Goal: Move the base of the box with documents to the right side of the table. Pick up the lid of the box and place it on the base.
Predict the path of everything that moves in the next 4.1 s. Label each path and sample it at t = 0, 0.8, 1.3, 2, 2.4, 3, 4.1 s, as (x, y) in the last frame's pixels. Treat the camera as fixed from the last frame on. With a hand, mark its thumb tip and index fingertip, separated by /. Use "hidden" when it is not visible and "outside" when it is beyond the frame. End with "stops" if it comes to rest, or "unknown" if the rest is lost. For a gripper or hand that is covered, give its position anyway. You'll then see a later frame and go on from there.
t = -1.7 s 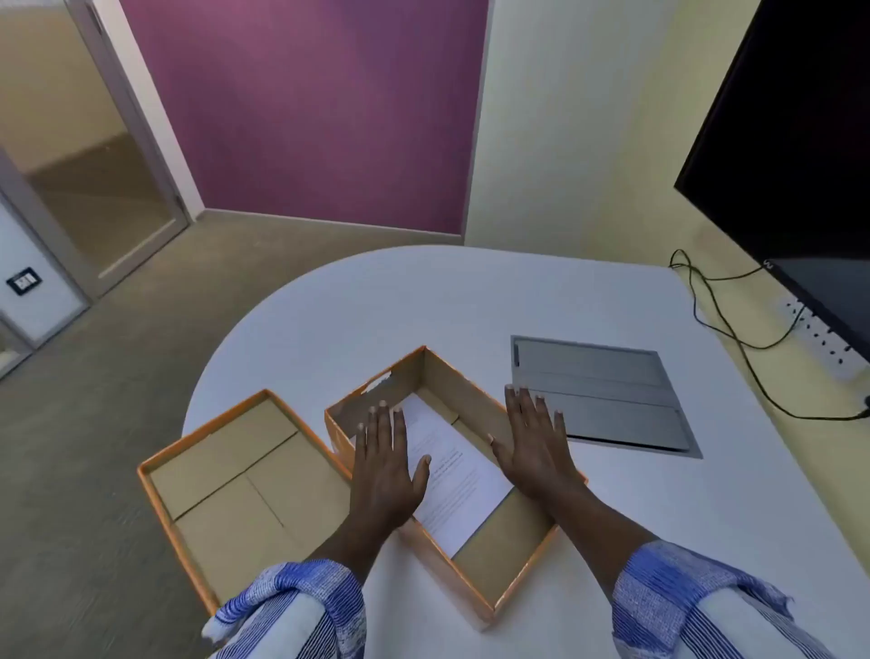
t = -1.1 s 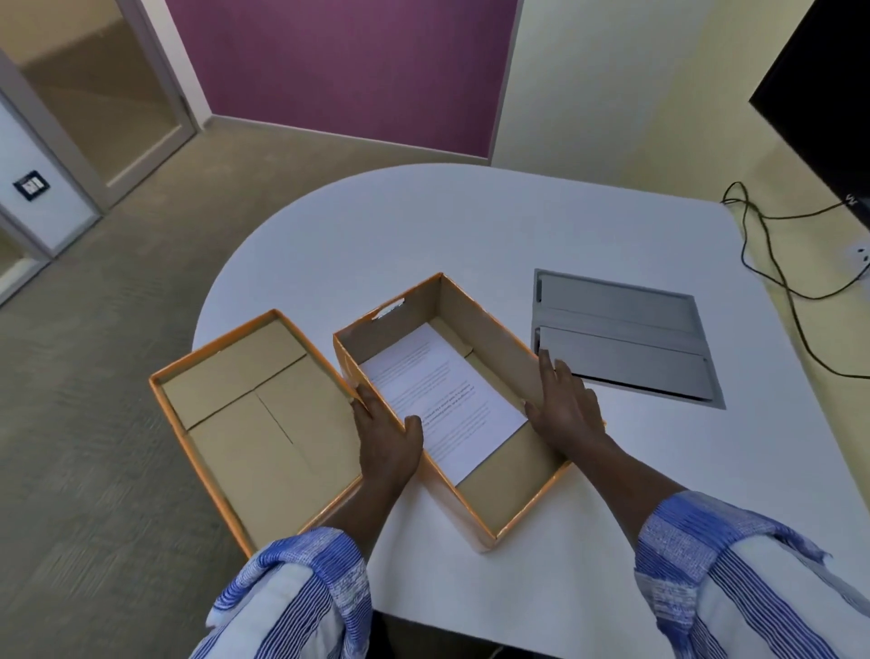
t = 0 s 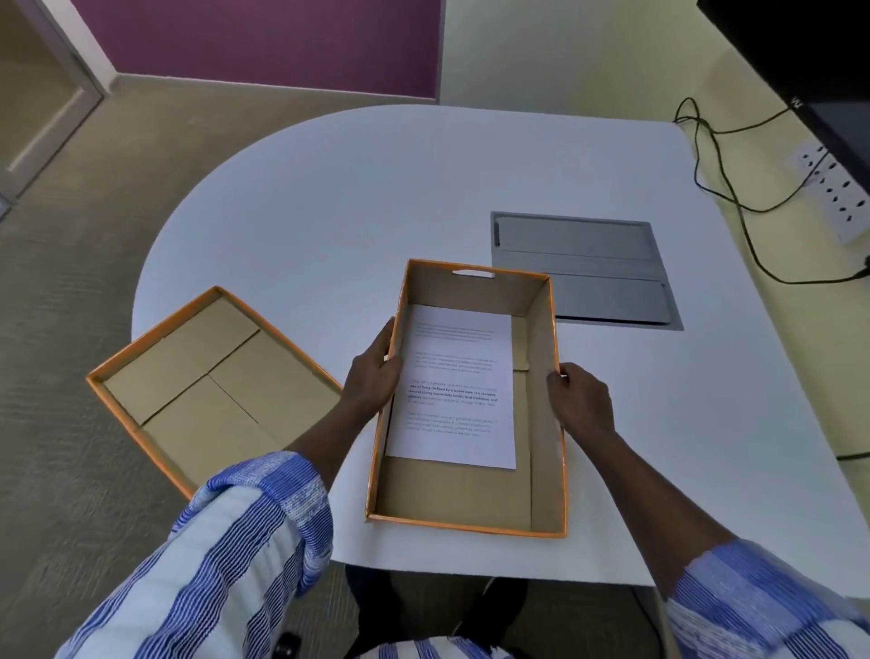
orange cardboard box base with documents: (470, 401) (475, 439) stops
glossy orange box lid: (215, 394) (215, 394) (214, 405) (127, 359) (44, 297) (396, 284) (487, 370)
left hand: (394, 357)/(396, 314) (260, 359)/(243, 346) (169, 462)/(170, 472) (105, 374)/(154, 382) (115, 335)/(142, 351) (226, 253)/(246, 259) (413, 290)/(406, 287)
right hand: (555, 374)/(552, 388) (377, 327)/(404, 285) (239, 456)/(249, 394) (173, 412)/(193, 395) (218, 277)/(235, 281) (522, 219)/(511, 245) (589, 346)/(570, 356)

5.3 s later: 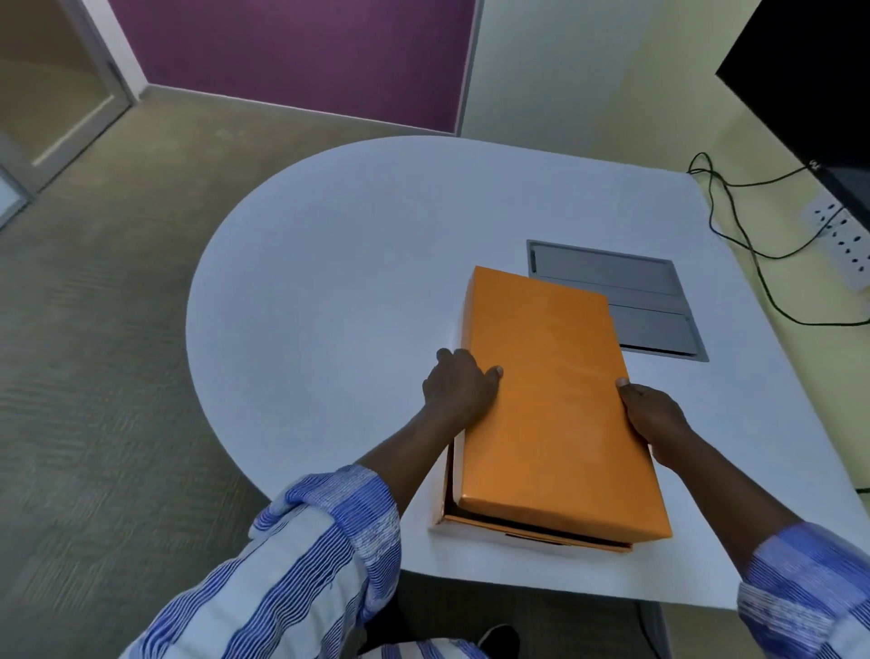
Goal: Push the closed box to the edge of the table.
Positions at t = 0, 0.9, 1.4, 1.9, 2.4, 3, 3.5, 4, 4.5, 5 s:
orange cardboard box base with documents: (537, 442) (537, 442) (537, 442) (537, 442) (537, 442) (537, 442) (537, 442) (537, 442) (531, 424) (557, 422)
glossy orange box lid: (551, 401) (541, 393) (551, 408) (560, 418) (551, 417) (546, 418) (529, 418) (534, 418) (536, 413) (563, 413)
left hand: (499, 365)/(464, 363) (514, 460)/(444, 419) (516, 508)/(462, 446) (526, 516)/(475, 462) (503, 532)/(465, 482) (505, 512)/(461, 419) (506, 325)/(463, 295) (498, 311)/(460, 291) (458, 332)/(466, 346) (496, 370)/(509, 381)
right hand: (622, 374)/(615, 389) (590, 428)/(601, 430) (607, 516)/(603, 458) (623, 521)/(611, 457) (618, 543)/(604, 461) (598, 519)/(622, 433) (582, 312)/(604, 311) (588, 300)/(582, 322) (607, 361)/(604, 378) (641, 393)/(618, 402)

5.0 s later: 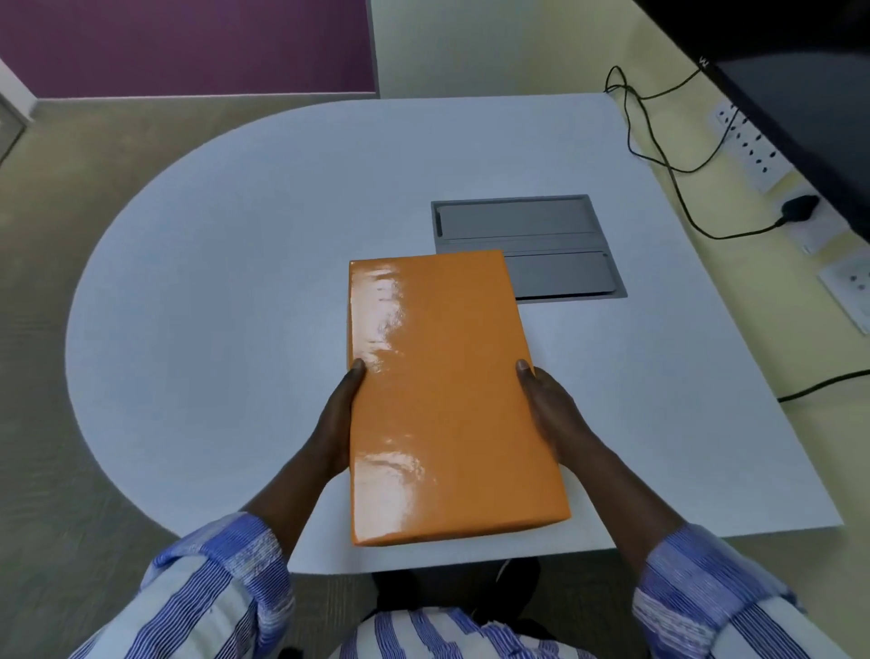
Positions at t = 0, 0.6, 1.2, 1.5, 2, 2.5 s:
orange cardboard box base with documents: (449, 401) (634, 402) (656, 407) (686, 405) (741, 406) (746, 407)
glossy orange box lid: (449, 391) (653, 394) (685, 398) (717, 395) (780, 395) (788, 396)
left hand: (366, 362)/(393, 367) (584, 364)/(580, 361) (601, 362)/(610, 365) (630, 357)/(633, 358) (689, 358)/(694, 364) (696, 362)/(680, 365)
right hand: (520, 357)/(512, 367) (748, 364)/(719, 375) (722, 365)/(749, 333) (677, 385)/(689, 342) (736, 384)/(746, 342) (744, 384)/(759, 342)

